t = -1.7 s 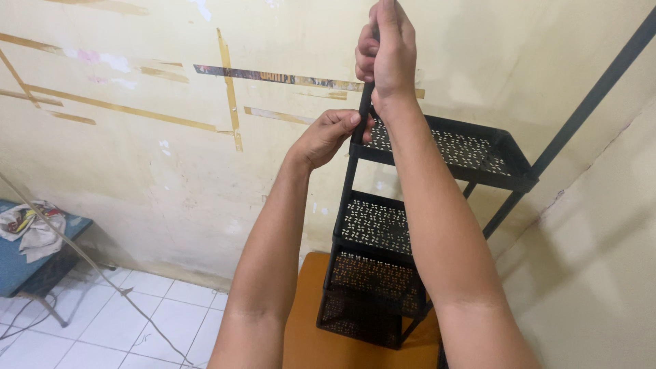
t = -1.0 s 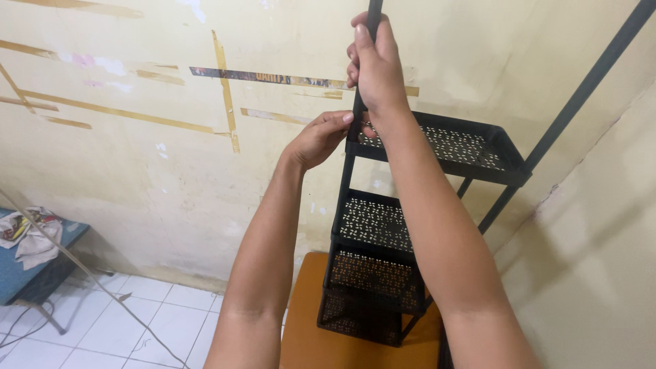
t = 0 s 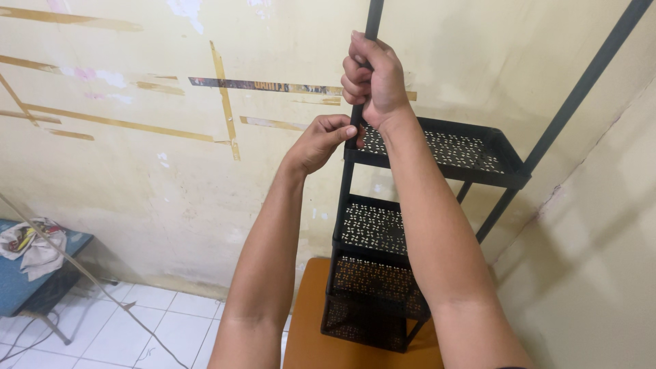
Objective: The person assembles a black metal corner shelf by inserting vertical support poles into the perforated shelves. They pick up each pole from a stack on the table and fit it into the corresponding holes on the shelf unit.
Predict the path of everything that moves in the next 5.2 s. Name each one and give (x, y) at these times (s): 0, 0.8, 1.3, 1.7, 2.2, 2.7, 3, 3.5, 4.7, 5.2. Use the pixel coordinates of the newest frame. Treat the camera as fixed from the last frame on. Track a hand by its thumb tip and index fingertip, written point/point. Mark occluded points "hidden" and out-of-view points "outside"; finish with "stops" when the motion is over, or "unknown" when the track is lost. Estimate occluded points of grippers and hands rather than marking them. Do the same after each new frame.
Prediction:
black tiered shelf unit: (392, 232) (392, 232) (392, 232) (392, 232) (392, 232) (388, 231) (387, 229) (391, 225) (412, 232) (418, 237)
black support pole: (364, 72) (364, 72) (367, 74) (362, 72) (365, 73) (357, 74) (358, 75) (350, 81) (331, 96) (341, 96)
left hand: (355, 129)/(360, 134) (354, 127)/(362, 135) (352, 119)/(373, 121) (353, 127)/(364, 128) (356, 129)/(363, 128) (359, 135)/(362, 126) (359, 135)/(363, 122) (352, 138)/(341, 114) (508, 232)/(500, 213) (504, 240)/(497, 229)
right hand: (359, 32)/(369, 61) outside/(366, 11) (373, 6)/outside (374, 0)/outside (377, 10)/(363, 12) (353, 56)/(356, 27) (352, 69)/(355, 41) (392, 101)/(387, 77) (482, 182)/(482, 170) (494, 191)/(489, 183)

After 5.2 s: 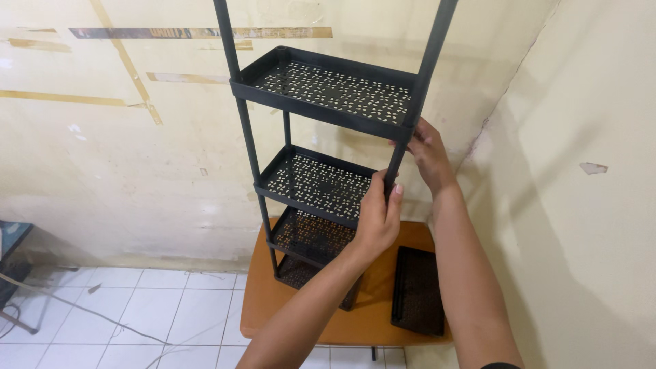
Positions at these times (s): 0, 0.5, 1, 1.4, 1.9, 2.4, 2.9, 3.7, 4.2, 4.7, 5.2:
black tiered shelf unit: (323, 191) (330, 180) (324, 187) (319, 182) (308, 188) (308, 179) (309, 178) (324, 189) (324, 193) (332, 185) (332, 185)
black support pole: (226, 36) (260, 24) (271, 18) (316, 11) (342, 5) (342, 3) (340, 15) (402, 36) (411, 42) (409, 69) hidden
left hand: (398, 185)/(395, 173) (360, 182)/(361, 183) (300, 181)/(303, 177) (268, 162)/(277, 160) (248, 134)/(262, 135) (309, 204)/(293, 187) (296, 214)/(293, 206) (267, 204)/(272, 194) (265, 200)/(272, 189) (298, 231)/(290, 219) (399, 292)/(396, 286)
right hand: (402, 132)/(397, 123) (403, 154)/(408, 145) (383, 174)/(378, 165) (354, 187)/(347, 179) (310, 175)/(307, 168) (396, 122)/(397, 105) (370, 152)/(367, 150) (386, 195)/(386, 190) (383, 207)/(385, 202) (427, 221)/(424, 214) (450, 262)/(445, 258)

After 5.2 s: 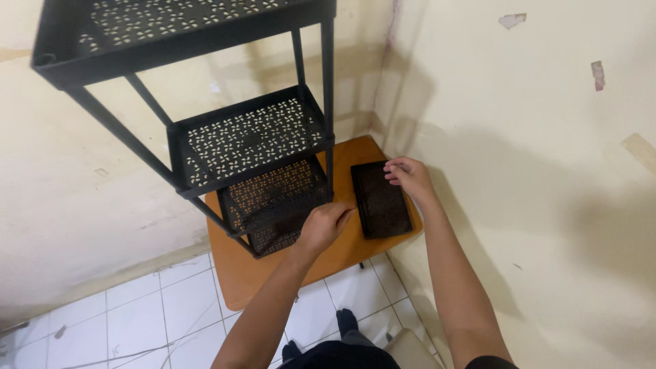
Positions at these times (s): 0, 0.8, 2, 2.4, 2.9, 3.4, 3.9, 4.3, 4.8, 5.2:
black support pole: (362, 202) (362, 202) (355, 199) (355, 197) (377, 171) (386, 142) (400, 101) (380, 39) outside outside
left hand: (353, 213)/(349, 208) (354, 224)/(359, 208) (361, 233)/(354, 215) (360, 224)/(356, 211) (364, 202)/(363, 200) (375, 183)/(376, 179) (390, 148)/(400, 138) (366, 99)/(385, 98) (229, 50)/(243, 25) outside
right hand: (393, 167)/(388, 164) (379, 214)/(373, 209) (356, 216)/(362, 212) (358, 207)/(361, 204) (367, 185)/(368, 183) (382, 141)/(397, 117) (397, 87)/(412, 52) (368, 14)/outside outside outside

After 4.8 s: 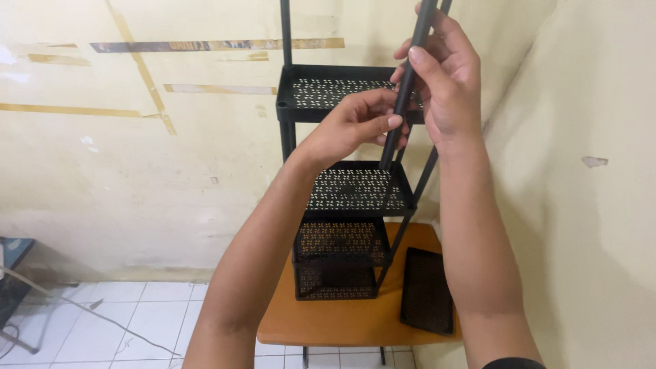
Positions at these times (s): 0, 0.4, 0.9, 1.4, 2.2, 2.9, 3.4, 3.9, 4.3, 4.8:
black support pole: (407, 80) (315, 29) (277, 22) (275, 17) (275, 20) (273, 15) (274, 6) (273, 10) (273, 12) (275, 16)
left hand: (399, 119)/(410, 106) (313, 66)/(318, 55) (267, 55)/(284, 35) (269, 59)/(285, 40) (263, 60)/(285, 51) (265, 72)/(285, 80) (263, 69)/(290, 76) (264, 71)/(287, 71) (268, 72)/(288, 79) (271, 74)/(290, 76)
right hand: (413, 51)/(417, 11) outside outside outside outside outside outside outside outside outside

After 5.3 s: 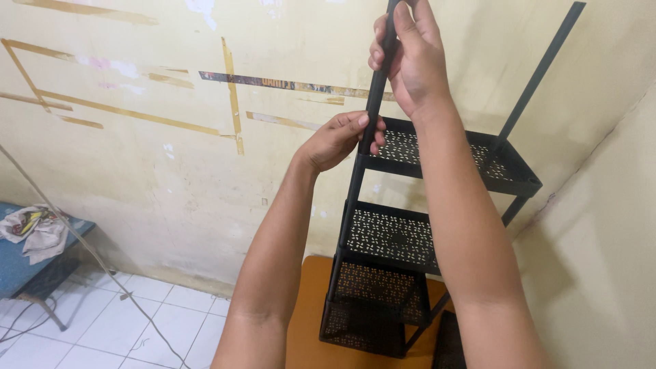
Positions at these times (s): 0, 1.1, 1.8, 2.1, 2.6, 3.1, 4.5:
right hand: (404, 4)/outside (406, 10)/outside (401, 18)/outside (402, 17)/(381, 1) (398, 18)/(379, 5) (403, 13)/(378, 8) (404, 3)/outside

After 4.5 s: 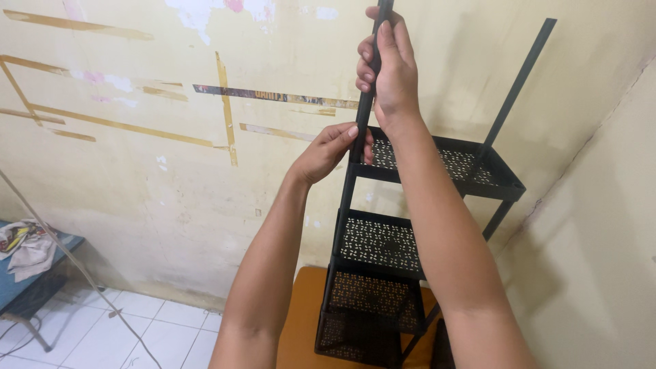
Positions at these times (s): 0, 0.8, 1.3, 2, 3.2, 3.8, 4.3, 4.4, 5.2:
left hand: (357, 127)/(371, 142) (361, 133)/(365, 147) (355, 129)/(372, 143) (356, 139)/(366, 149) stops
right hand: (388, 23)/(368, 12) (395, 25)/(370, 16) (386, 23)/(366, 23) (396, 16)/(367, 16) (390, 7)/(362, 7) (393, 4)/(370, 7) (393, 4)/(365, 14) (388, 9)/(363, 17) (391, 15)/(362, 22)

